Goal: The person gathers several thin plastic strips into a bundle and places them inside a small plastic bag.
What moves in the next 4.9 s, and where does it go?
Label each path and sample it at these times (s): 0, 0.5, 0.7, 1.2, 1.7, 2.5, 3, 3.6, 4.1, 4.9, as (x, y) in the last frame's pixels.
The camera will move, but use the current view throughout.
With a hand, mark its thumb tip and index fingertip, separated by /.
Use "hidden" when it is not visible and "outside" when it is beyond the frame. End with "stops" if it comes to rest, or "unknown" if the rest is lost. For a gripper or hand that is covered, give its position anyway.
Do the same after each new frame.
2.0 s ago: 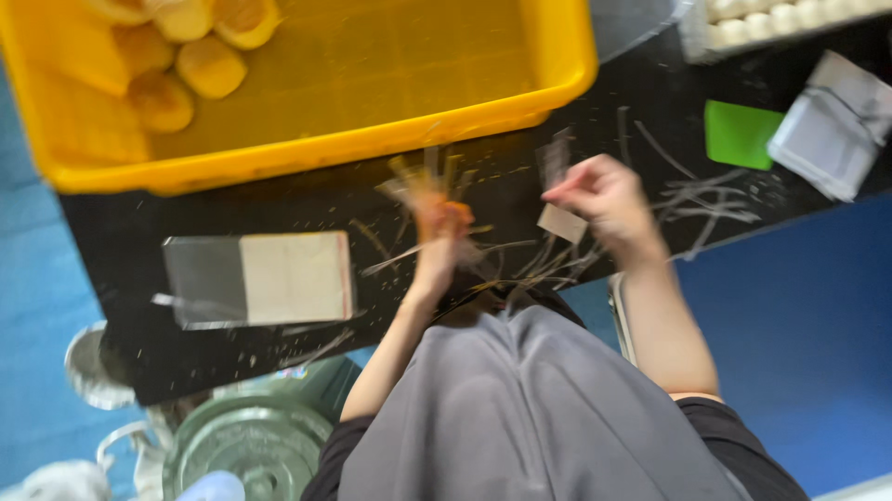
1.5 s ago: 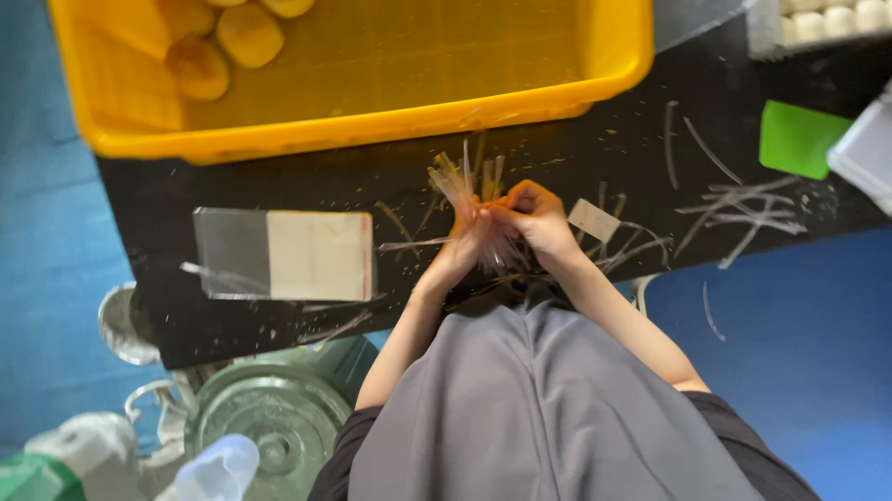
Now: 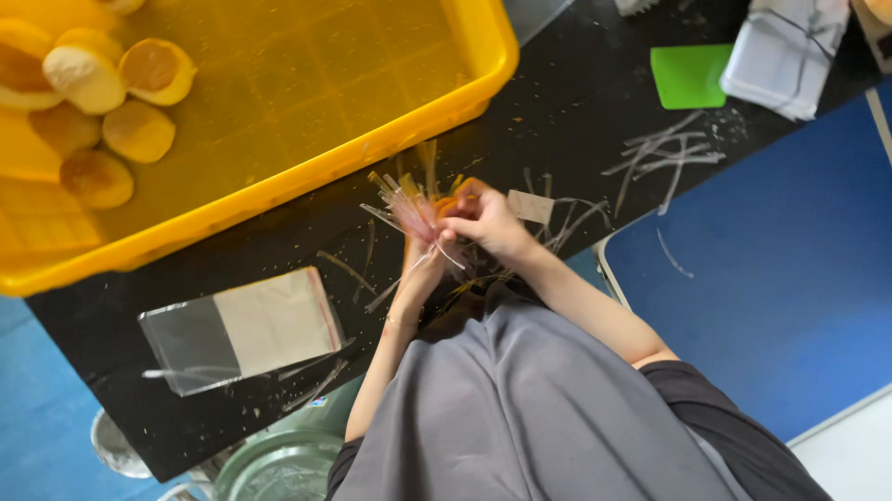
bundle of thin pinkish plastic strips: (426, 216) (407, 216) (383, 217) (378, 220) (379, 219) (414, 212) (397, 222) (352, 254) (353, 242) (400, 226)
large yellow plastic crate: (237, 104) (237, 104) (237, 104) (237, 104) (237, 104) (237, 104) (237, 104) (192, 92) (159, 91) (133, 231)
small bunch of clear plastic strips: (666, 153) (666, 153) (666, 153) (657, 157) (659, 153) (449, 216) hidden hidden hidden hidden
left hand: (464, 227)/(464, 216) (433, 228)/(415, 199) (405, 220)/(403, 214) (394, 222)/(389, 209) (395, 223)/(384, 212) (439, 207)/(443, 188) (413, 216)/(408, 210) (369, 249)/(353, 242) (367, 241)/(370, 240) (425, 239)/(426, 219)
right hand: (442, 231)/(460, 211) (616, 147)/(593, 136) (712, 159)/(662, 116) (668, 162)/(664, 141) (675, 158)/(674, 158) (444, 223)/(443, 212) (424, 235)/(421, 226) (339, 167)/(341, 145) (380, 82)/(319, 59) (412, 264)/(389, 222)

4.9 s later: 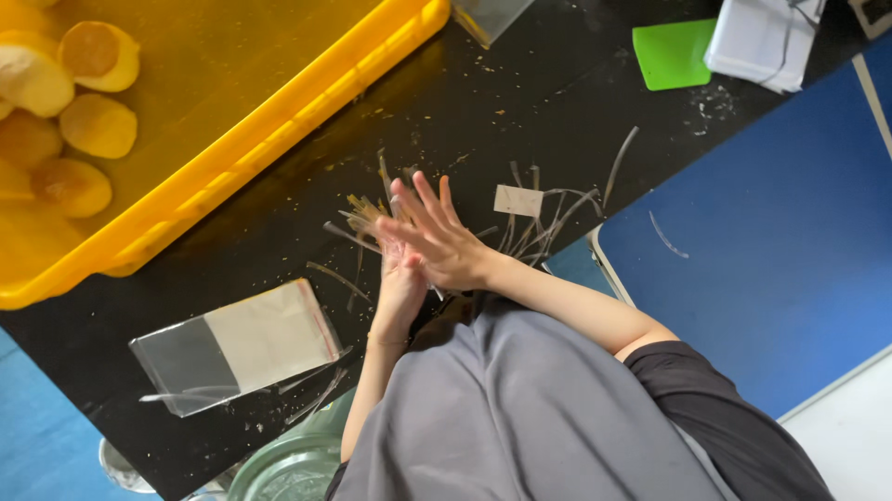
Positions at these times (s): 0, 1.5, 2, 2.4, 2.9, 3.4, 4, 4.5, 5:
bundle of thin pinkish plastic strips: (390, 227) (358, 254) (371, 243) (387, 222) (393, 227) (310, 258) (326, 271) (363, 252) (334, 257)
small bunch of clear plastic strips: (537, 234) (537, 234) (531, 229) (445, 189) hidden hidden hidden hidden hidden
small bunch of clear plastic strips: hidden hidden hidden hidden hidden (461, 269) (462, 277) (465, 207) (393, 250)
left hand: (417, 239)/(417, 218) (376, 252)/(372, 241) (394, 245)/(384, 232) (428, 229)/(417, 213) (431, 222)/(424, 217) (338, 245)/(334, 240) (327, 265)/(344, 260) (417, 260)/(401, 254) (358, 251)/(347, 245)
right hand: (405, 266)/(378, 225) (542, 278)/(509, 243) (535, 242)/(524, 236) (446, 225)/(449, 195) (421, 233)/(441, 229) (472, 231)/(456, 226) (477, 278)/(472, 278) (470, 231)/(486, 219) (427, 252)/(417, 231)

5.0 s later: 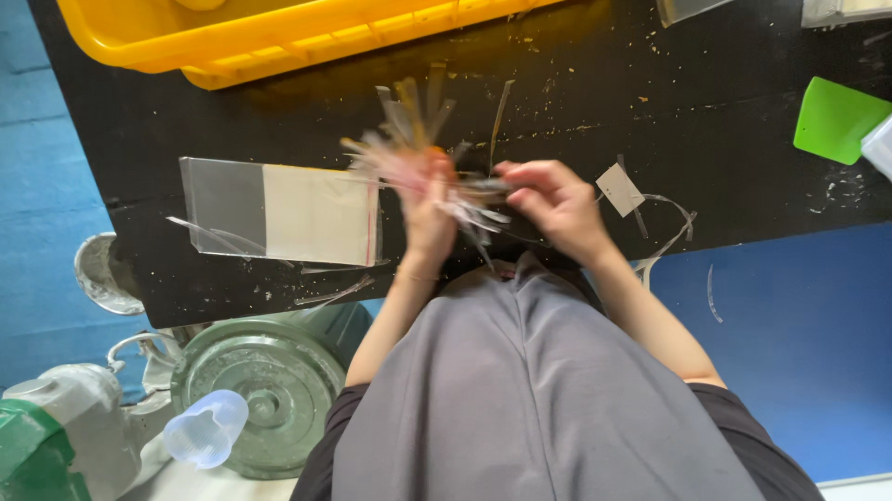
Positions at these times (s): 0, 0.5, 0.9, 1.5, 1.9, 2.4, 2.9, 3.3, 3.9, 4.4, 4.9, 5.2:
bundle of thin pinkish plastic strips: (417, 167) (338, 169) (309, 188) (292, 202) (292, 205) (432, 170) (466, 177) (443, 172) (441, 161) (436, 177) (431, 170) (442, 175)
small bunch of clear plastic strips: hidden hidden (422, 189) (422, 189) (430, 183) (493, 173) hidden hidden hidden hidden hidden hidden
small bunch of clear plastic strips: (675, 224) (675, 224) (675, 224) (675, 224) (675, 224) (675, 224) (675, 224) (675, 224) (682, 223) (649, 188) (673, 242) (664, 240)
left hand: (443, 173)/(434, 162) (363, 167)/(333, 144) (339, 186)/(308, 160) (310, 194)/(279, 176) (318, 200)/(339, 187) (466, 189)/(441, 160) (507, 213)/(445, 152) (476, 195)/(475, 180) (467, 175)/(462, 169) (475, 197)/(457, 169) (456, 178)/(459, 176) (465, 179)/(467, 178)
right hand: (513, 203)/(513, 178) (521, 181)/(533, 183) (501, 185)/(497, 184) (441, 225)/(434, 225) (428, 217)/(419, 217) (489, 177)/(486, 168) (474, 186)/(471, 185) (553, 207)/(563, 153) (619, 199)/(627, 202) (656, 209)/(657, 203) (683, 244)/(677, 237) (668, 251)/(666, 247)

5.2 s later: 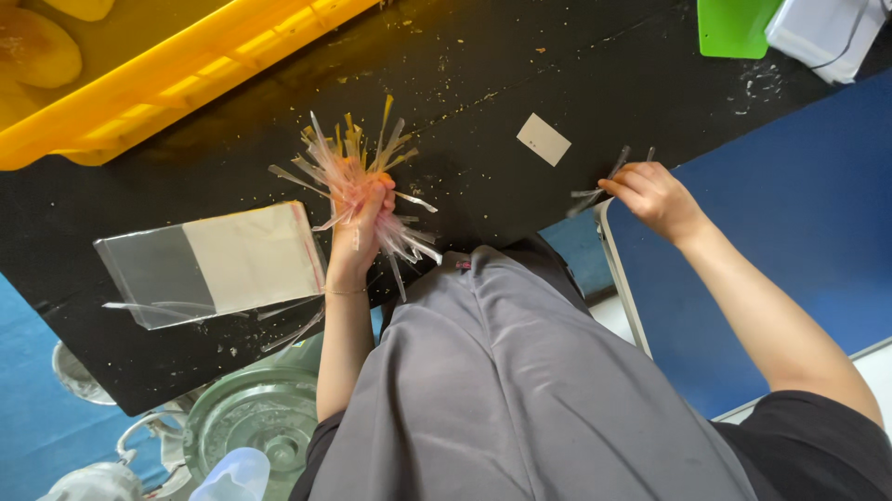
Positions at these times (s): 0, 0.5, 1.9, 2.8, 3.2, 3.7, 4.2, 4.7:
bundle of thin pinkish plastic strips: (357, 188) (354, 194) (411, 174) (387, 174) (390, 174) (382, 176) (407, 180) (381, 181)
small bunch of clear plastic strips: (604, 185) (600, 185) hidden hidden (673, 211) (689, 207) (452, 167) (435, 195)
single clear plastic strip: (673, 225) (673, 225) (673, 225) (673, 225) (728, 203) (740, 214) hidden hidden
left hand: (380, 185)/(383, 184) (372, 187)/(381, 191) (426, 200)/(432, 170) (406, 174)/(406, 173) (407, 173)/(406, 173) (404, 175)/(392, 161) (433, 185)/(428, 172) (403, 176)/(372, 147)
right hand: (611, 195)/(608, 191) (598, 190)/(602, 186) (626, 174)/(649, 169) (658, 164)/(657, 169) (672, 217)/(678, 208) (681, 213)/(685, 214) (449, 189)/(470, 172) (442, 202)/(455, 195)

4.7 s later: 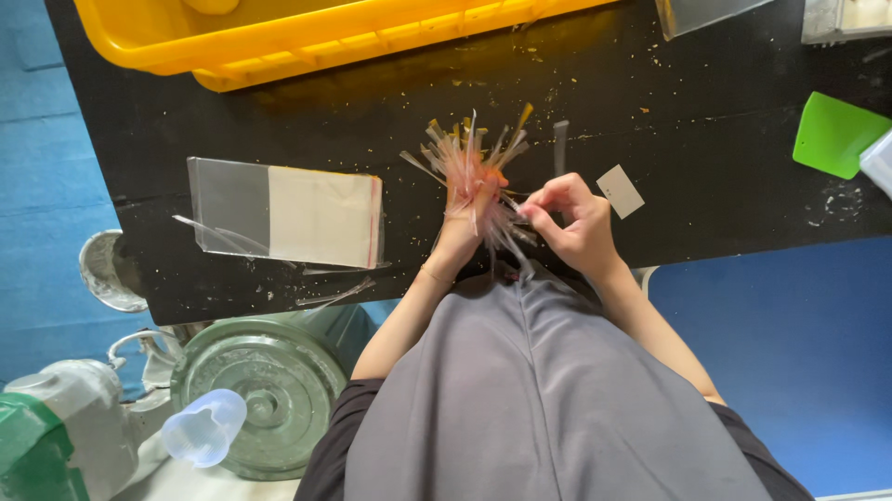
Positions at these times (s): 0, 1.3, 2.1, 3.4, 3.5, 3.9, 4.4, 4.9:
bundle of thin pinkish plastic strips: (474, 178) (443, 139) (479, 164) (458, 190) (457, 189) (448, 198) (453, 190) (504, 221)
left hand: (497, 179)/(475, 145) (460, 155)/(465, 150) (513, 189)/(486, 148) (460, 212)/(470, 152) (458, 209)/(463, 145) (455, 211)/(461, 214) (460, 190)/(466, 203) (479, 241)/(495, 242)
right hand: (522, 214)/(537, 212) outside (504, 205)/(509, 204) (446, 229)/(453, 218) (443, 218)/(455, 218) (462, 187)/(474, 191) (476, 177)/(494, 170) (534, 247)/(497, 213)

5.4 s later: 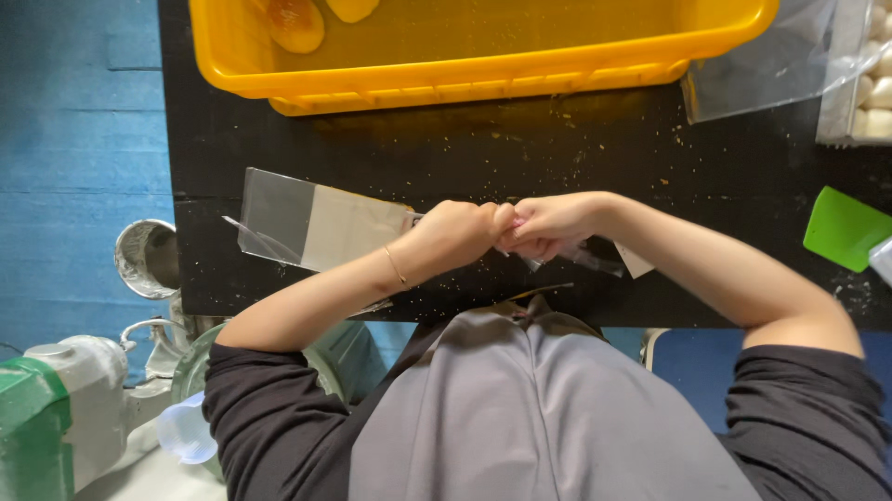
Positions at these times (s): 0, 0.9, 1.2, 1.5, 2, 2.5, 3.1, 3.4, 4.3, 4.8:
bundle of thin pinkish plastic strips: (516, 224) (544, 167) (528, 221) (520, 228) (526, 224) (543, 220) (547, 216) (535, 237) (554, 188) (556, 204)
left hand: (488, 243)/(493, 235) (433, 200)/(484, 188) (524, 231)/(542, 187) (522, 233)/(512, 248) (516, 253)/(511, 263) (537, 244)/(528, 258) (531, 238)/(526, 255) (519, 239)/(524, 246) (555, 208)/(566, 196) (529, 234)/(517, 200)
right hand: (512, 257)/(521, 264) (558, 184)/(553, 195) (529, 215)/(532, 225) (517, 234)/(530, 229) (537, 238)/(516, 237) (550, 240)/(538, 246) (553, 230)/(527, 223) (561, 264)/(541, 260) (576, 186)/(545, 159) (569, 170)/(570, 175)

